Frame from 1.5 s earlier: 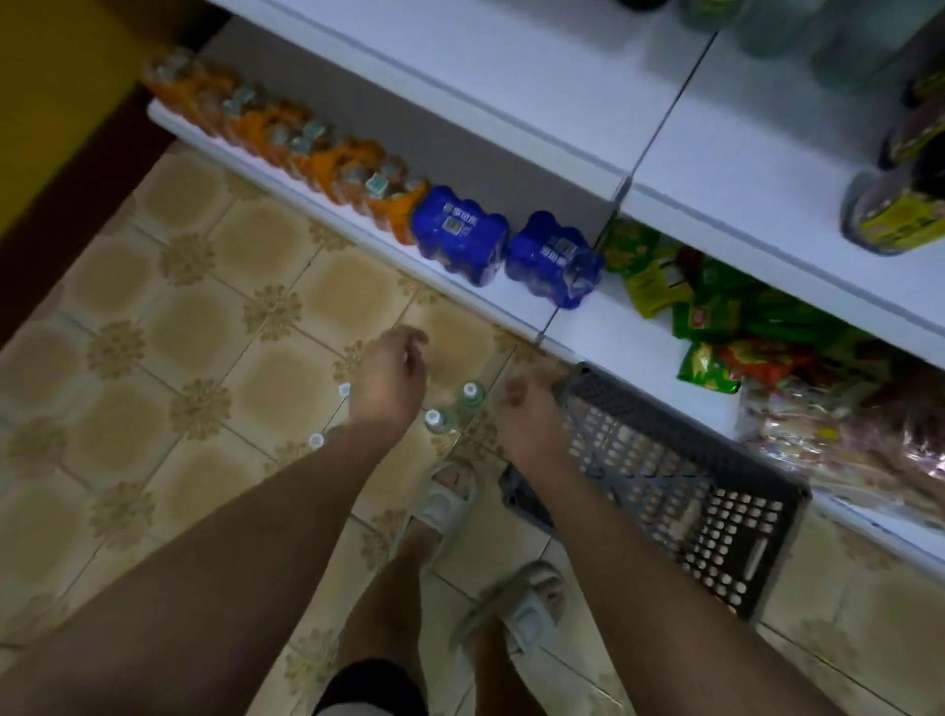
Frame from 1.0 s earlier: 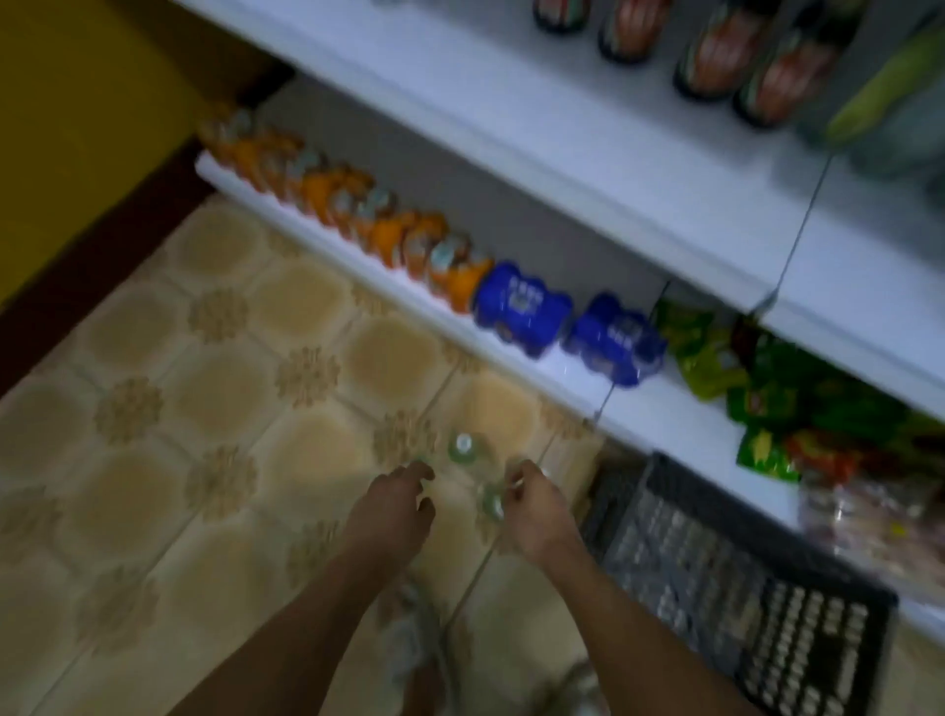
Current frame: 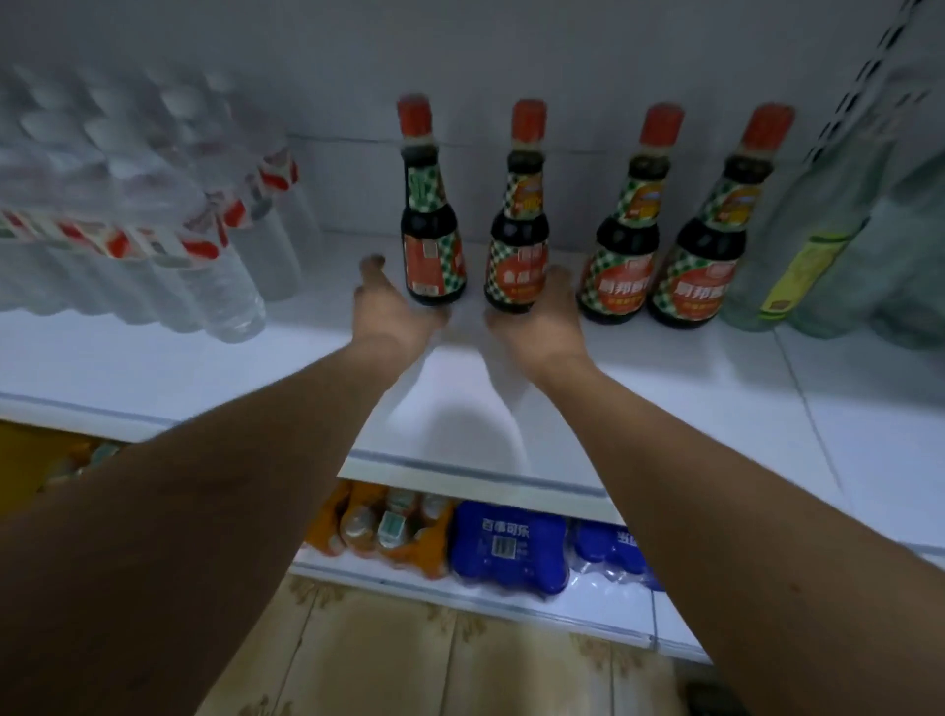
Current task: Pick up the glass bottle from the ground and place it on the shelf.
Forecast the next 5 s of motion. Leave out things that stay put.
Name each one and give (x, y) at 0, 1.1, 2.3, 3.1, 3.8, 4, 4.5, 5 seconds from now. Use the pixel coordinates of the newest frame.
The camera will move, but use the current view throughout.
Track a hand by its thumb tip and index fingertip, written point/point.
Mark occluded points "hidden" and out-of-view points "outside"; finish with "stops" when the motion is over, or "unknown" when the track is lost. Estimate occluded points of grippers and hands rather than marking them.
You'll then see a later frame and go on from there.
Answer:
dark soy sauce bottle with red cap: (430, 221) (363, 205) (367, 225) stops
dark soy sauce bottle with red cap: (518, 224) (464, 208) (465, 230) stops
dark soy sauce bottle with red cap: (628, 233) (628, 233) (554, 212) hidden hidden hidden hidden hidden
dark soy sauce bottle with red cap: (713, 236) (713, 236) (632, 209) hidden hidden hidden hidden hidden
left hand: (452, 301)/(384, 255) (386, 255)/(338, 231) (577, 283)/(523, 236) outside outside outside outside outside
right hand: (488, 308)/(548, 269) (447, 279)/(498, 263) (596, 277)/(645, 261) outside outside outside outside outside

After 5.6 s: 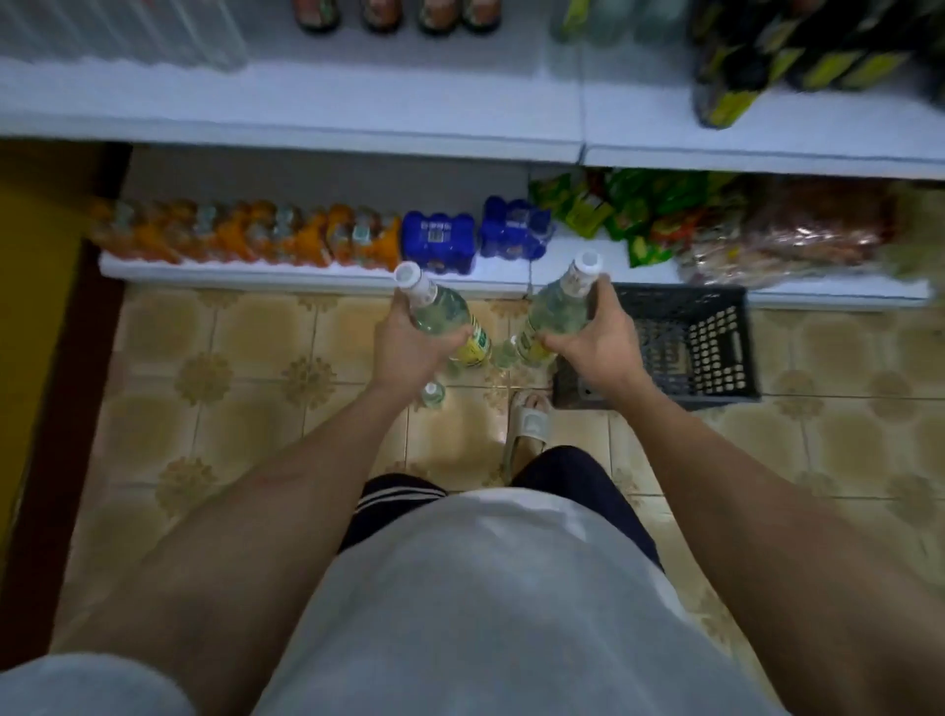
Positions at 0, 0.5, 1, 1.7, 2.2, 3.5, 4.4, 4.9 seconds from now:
clear glass bottle with white cap: (442, 314) (564, 156) (732, 41) (618, 21) (570, 12) (566, 2) stops
clear glass bottle with white cap: (557, 313) (733, 158) (894, 49) (702, 58) (627, 16) (606, 10) stops
left hand: (472, 334)/(438, 306) (622, 166)/(566, 87) (858, 21)/outside outside (610, 11)/outside (494, 184)/(485, 180) (455, 392)/(422, 396) (448, 391)/(421, 394)
right hand: (536, 340)/(568, 292) (734, 158)/(839, 68) outside (719, 29)/outside (618, 6)/outside (604, 187)/(603, 174) (498, 370)/(519, 341) (498, 359)/(511, 343)

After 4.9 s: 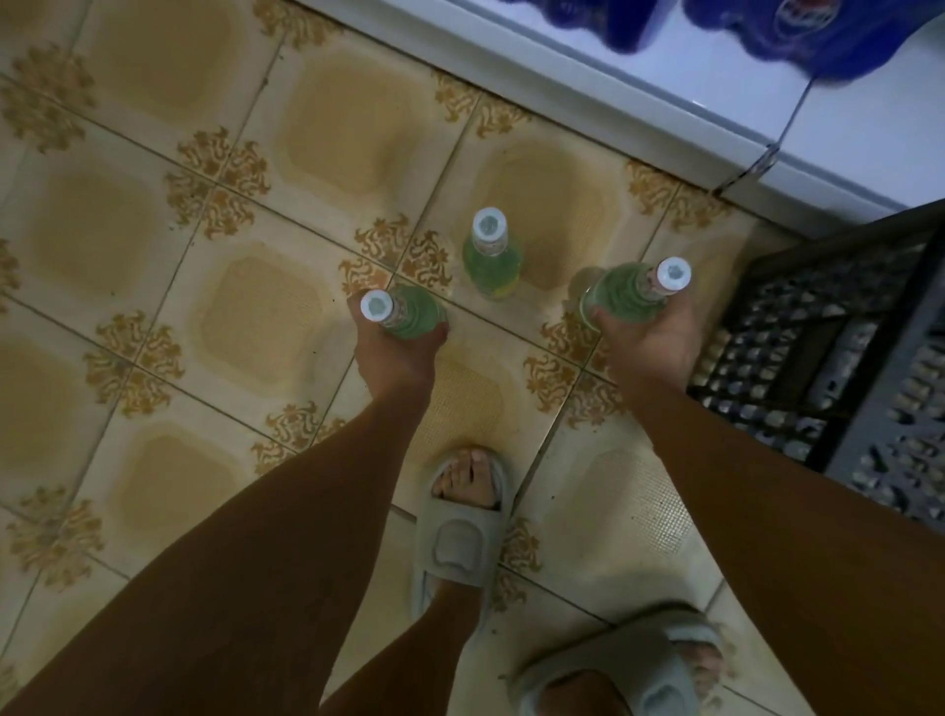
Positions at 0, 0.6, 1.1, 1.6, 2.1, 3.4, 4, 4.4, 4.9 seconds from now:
clear glass bottle with white cap: (403, 312) (441, 333) hidden hidden hidden hidden hidden hidden hidden
clear glass bottle with white cap: (629, 292) outside hidden hidden hidden hidden hidden hidden hidden
clear glass bottle with white cap: (492, 254) (492, 254) (492, 254) (492, 254) (492, 254) (492, 254) (480, 251) (482, 219) outside
left hand: (446, 325)/(385, 303) (628, 386)/(384, 271) unknown
right hand: (598, 306)/(652, 278) outside unknown

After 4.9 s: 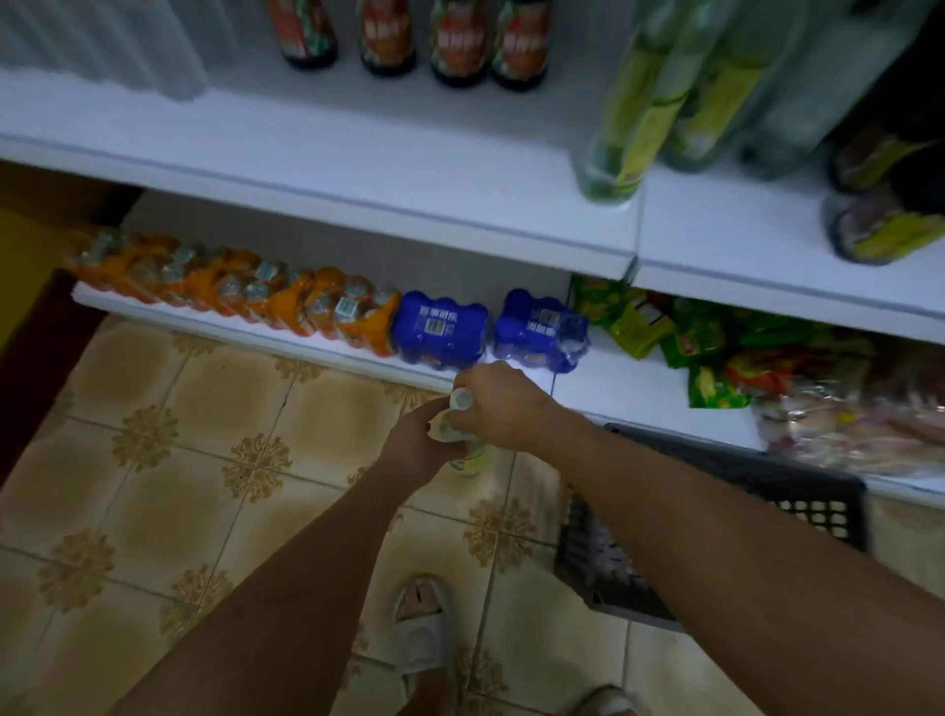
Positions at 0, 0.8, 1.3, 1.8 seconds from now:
clear glass bottle with white cap: (462, 433) outside outside (822, 37)
left hand: (473, 445)/(460, 400) outside outside outside

